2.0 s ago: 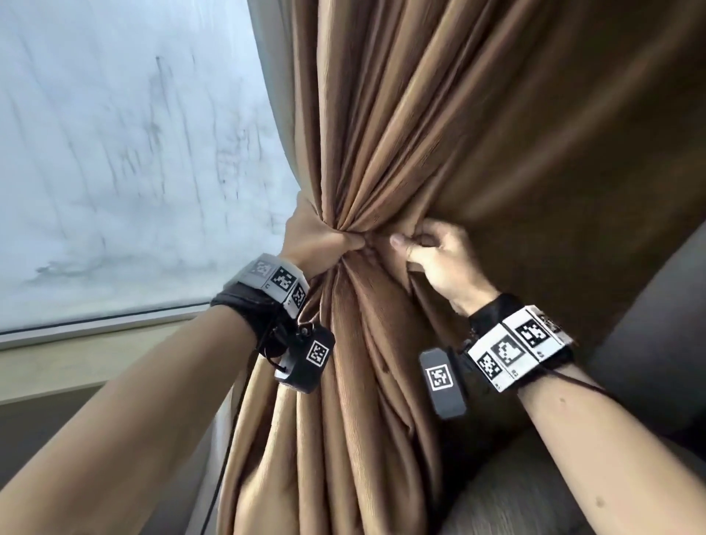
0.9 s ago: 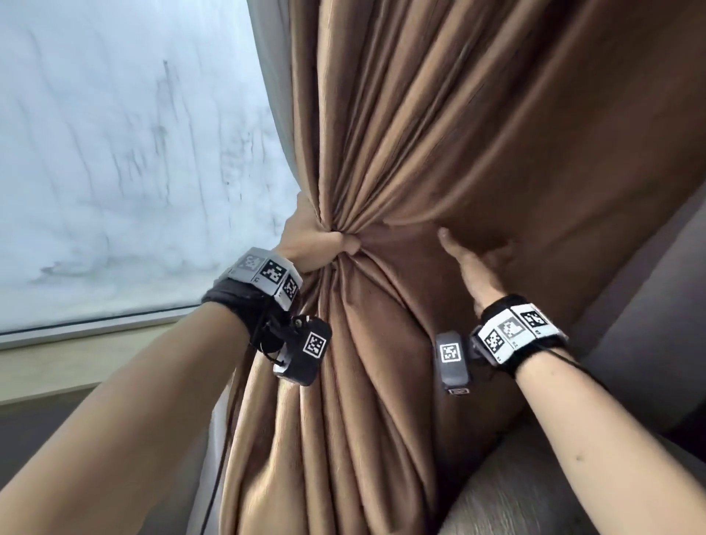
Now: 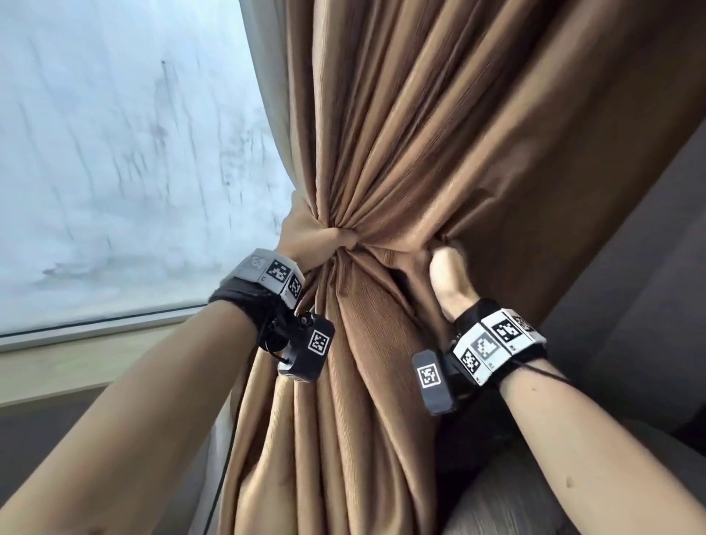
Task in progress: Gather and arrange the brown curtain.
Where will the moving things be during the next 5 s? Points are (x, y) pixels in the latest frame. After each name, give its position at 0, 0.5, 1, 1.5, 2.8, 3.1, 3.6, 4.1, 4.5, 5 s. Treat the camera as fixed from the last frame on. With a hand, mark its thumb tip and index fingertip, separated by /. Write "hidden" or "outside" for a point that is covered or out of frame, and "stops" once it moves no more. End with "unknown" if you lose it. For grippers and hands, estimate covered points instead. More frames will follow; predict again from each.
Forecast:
brown curtain: (370, 221) (369, 210) (376, 210) (363, 209) (380, 209) (379, 216) (379, 211) (384, 210) (384, 206) (372, 207)
white sheer curtain: (270, 72) (284, 76) (291, 81) (274, 58) (291, 77) (293, 75) (294, 83) (302, 81) (298, 80) (255, 58)
left hand: (357, 239)/(325, 197) (372, 250)/(334, 200) (397, 234)/(329, 210) (370, 258)/(355, 214) (375, 235)/(334, 197) (386, 249)/(344, 201) (378, 238)/(330, 206) (408, 255)/(342, 210) (371, 237)/(333, 202) (349, 234)/(329, 190)
right hand: (421, 237)/(411, 246) (375, 228)/(366, 245) (337, 296)/(340, 294) (425, 238)/(432, 240) (422, 228)/(418, 238) (416, 245)/(408, 249) (410, 222)/(409, 232) (377, 232)/(378, 233) (380, 237)/(375, 229) (475, 223)/(539, 237)

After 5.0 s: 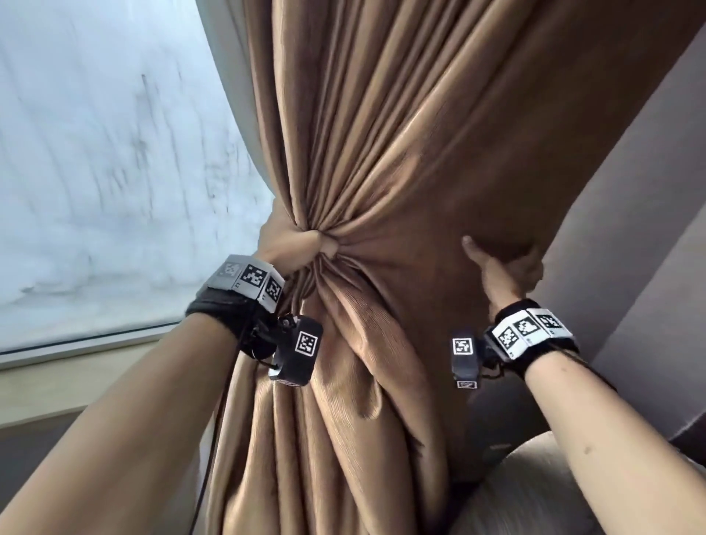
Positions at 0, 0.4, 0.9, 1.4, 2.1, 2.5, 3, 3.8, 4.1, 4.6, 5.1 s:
brown curtain: (359, 221) (368, 221) (372, 226) (374, 228) (382, 228) (387, 228) (386, 219) (430, 215) (424, 214) stops
white sheer curtain: (234, 72) (241, 69) (246, 73) (264, 81) (290, 91) (297, 97) (305, 100) (342, 311) (341, 296) (359, 256) (353, 256)
left hand: (335, 249)/(314, 203) (340, 251)/(323, 201) (345, 252)/(314, 207) (352, 255)/(314, 216) (371, 271)/(334, 234) (377, 265)/(338, 234) (355, 266)/(366, 261) (367, 286)/(381, 252) (346, 264)/(332, 241) (345, 333)/(353, 321) (330, 319)/(325, 321)
right hand: (465, 235)/(530, 248) (463, 252)/(476, 259) (445, 225)/(420, 239) (407, 231)/(400, 240) (375, 262)/(395, 248) (386, 261)/(429, 252) (311, 277)/(337, 281) (374, 225)/(428, 229) (372, 225)/(430, 232) (373, 228)/(432, 236) (372, 230)/(436, 237)

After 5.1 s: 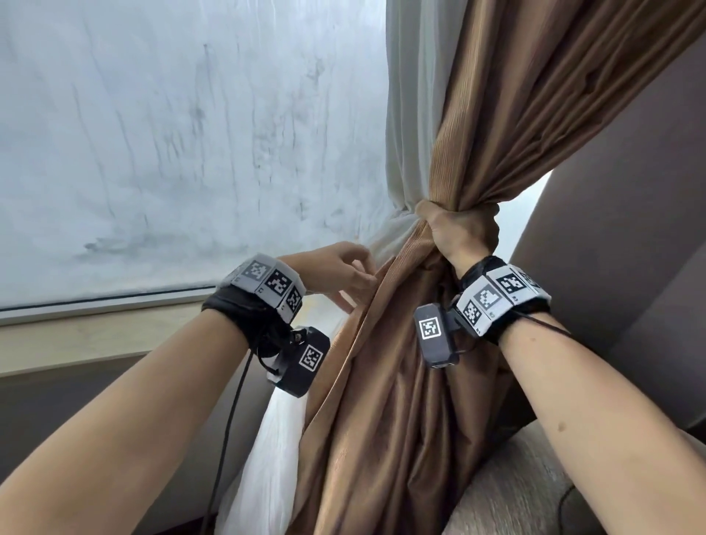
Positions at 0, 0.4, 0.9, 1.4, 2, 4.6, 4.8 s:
brown curtain: (463, 190) (466, 188) (470, 188) (478, 193) (482, 195) (439, 198) (442, 200)
white sheer curtain: (395, 226) (398, 225) (409, 203) (415, 212) (414, 216) (361, 79) (365, 79)
brown fabric curtain tie: (344, 336) (347, 313) (356, 255) (339, 235) (368, 223) (390, 239) (390, 242)
left hand: (374, 281)/(370, 282) (355, 307)/(376, 287) (376, 228)/(370, 238) (327, 225)/(342, 232) (347, 196)/(360, 196) (433, 234)/(448, 199) (440, 233)/(448, 193)
right hand: (417, 200)/(475, 211) (419, 201)/(477, 211) (424, 203)/(477, 210) (420, 204)/(457, 207) (428, 212)/(458, 210) (438, 226)/(423, 228) (447, 232)/(429, 227)

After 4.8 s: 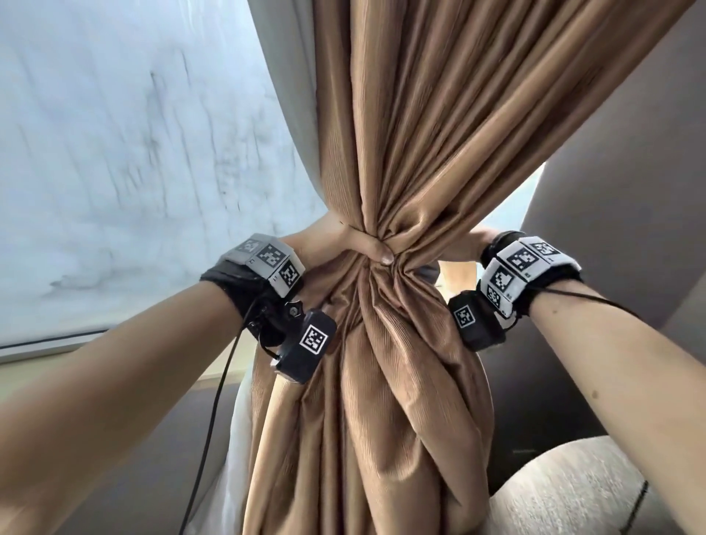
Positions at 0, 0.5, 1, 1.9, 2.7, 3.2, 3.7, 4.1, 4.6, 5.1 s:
brown curtain: (397, 226) (405, 228) (405, 213) (427, 205) (439, 233) (442, 234) (446, 228) stops
white sheer curtain: (293, 99) (307, 99) (312, 96) (350, 159) (390, 219) (389, 215) (390, 214) (392, 204) (397, 215) (390, 203)
brown fabric curtain tie: (314, 287) (400, 287) (468, 287) hidden (449, 324) (458, 326) (463, 328) (463, 328) (447, 299) (427, 289)
left hand: (394, 264)/(405, 217) (396, 271)/(413, 230) (405, 258)/(402, 217) (409, 217)/(365, 219) (383, 293)/(377, 290) (379, 303)/(398, 295) (390, 303)/(422, 288) (396, 313)/(405, 291) (418, 297)/(416, 275) (420, 299)/(405, 274)
right hand: (416, 256)/(398, 250) (437, 241)/(423, 232) (427, 269)/(420, 259) (398, 299)/(415, 286) (411, 285)/(415, 259) (413, 290)/(411, 264) (409, 290)/(414, 271) (406, 292)/(411, 265) (448, 274)/(471, 247) (433, 304)/(438, 280)

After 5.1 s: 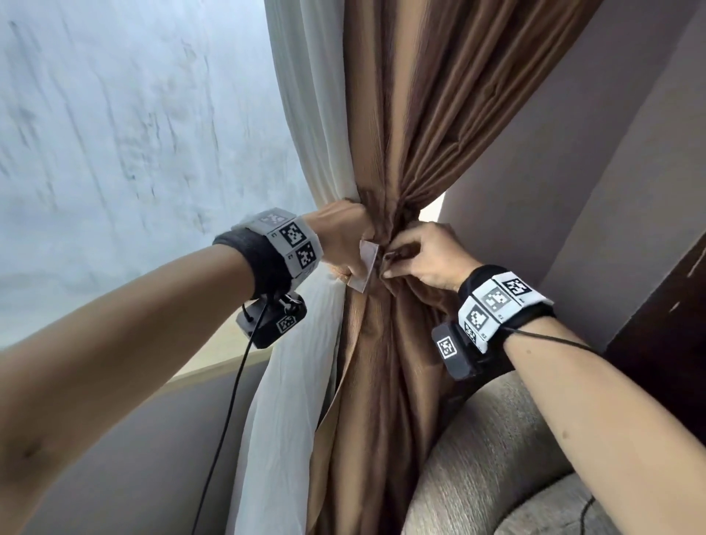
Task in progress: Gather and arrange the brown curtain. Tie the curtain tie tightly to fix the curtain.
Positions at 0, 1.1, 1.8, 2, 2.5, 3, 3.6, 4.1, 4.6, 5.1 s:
brown curtain: (386, 204) (382, 204) (384, 203) (383, 200) (387, 202) (385, 198) (383, 202) (402, 211) hidden hidden
white sheer curtain: (331, 182) (323, 182) (320, 179) (311, 344) (311, 355) (308, 352) (304, 364) (300, 372) (300, 372) hidden
brown fabric curtain tie: (373, 263) (366, 260) (375, 244) (374, 244) (368, 245) (380, 238) (376, 249) (415, 257) hidden hidden
left hand: (368, 273)/(352, 250) (375, 244)/(345, 252) (366, 227)/(349, 240) (369, 223)/(354, 235) (363, 218)/(359, 217) (372, 220)/(350, 236) (376, 245)/(352, 245) (292, 213)/(290, 214) outside unknown
right hand: (380, 276)/(382, 253) (350, 246)/(365, 247) (380, 263)/(397, 241) (377, 282)/(379, 255) (364, 262)/(362, 260) (380, 267)/(380, 258) (369, 265)/(398, 261) (324, 264)/(342, 271) outside unknown

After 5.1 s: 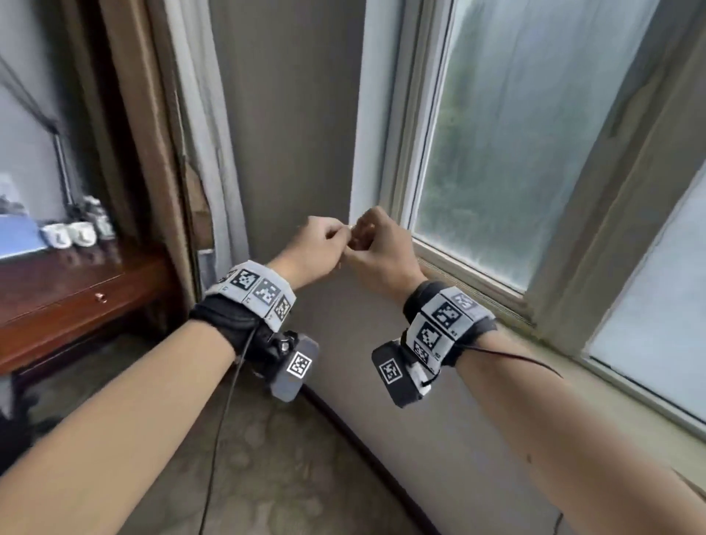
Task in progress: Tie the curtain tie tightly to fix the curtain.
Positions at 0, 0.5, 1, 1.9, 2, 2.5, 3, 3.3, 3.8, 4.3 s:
white sheer curtain: (212, 143) (212, 143) (212, 143) (206, 121) (204, 126) (204, 147) (204, 154) (202, 151) (199, 154) (192, 152)
left hand: (352, 231)/(356, 252) (223, 162)/(227, 168) (196, 127)/(194, 127) (199, 117)/(197, 121) (194, 118)/(192, 119) (208, 146)/(205, 146) (198, 140)/(197, 145) (211, 150)/(208, 145) (201, 148)/(201, 146) (202, 157)/(202, 152)
right hand: (343, 250)/(361, 236) (222, 168)/(233, 169) (200, 132)/(206, 135) (196, 131)/(201, 136) (201, 130)/(202, 130) (207, 148)/(208, 153) (200, 164)/(210, 168) (208, 149)/(214, 142) (208, 147)/(218, 139) (199, 149)/(192, 145)

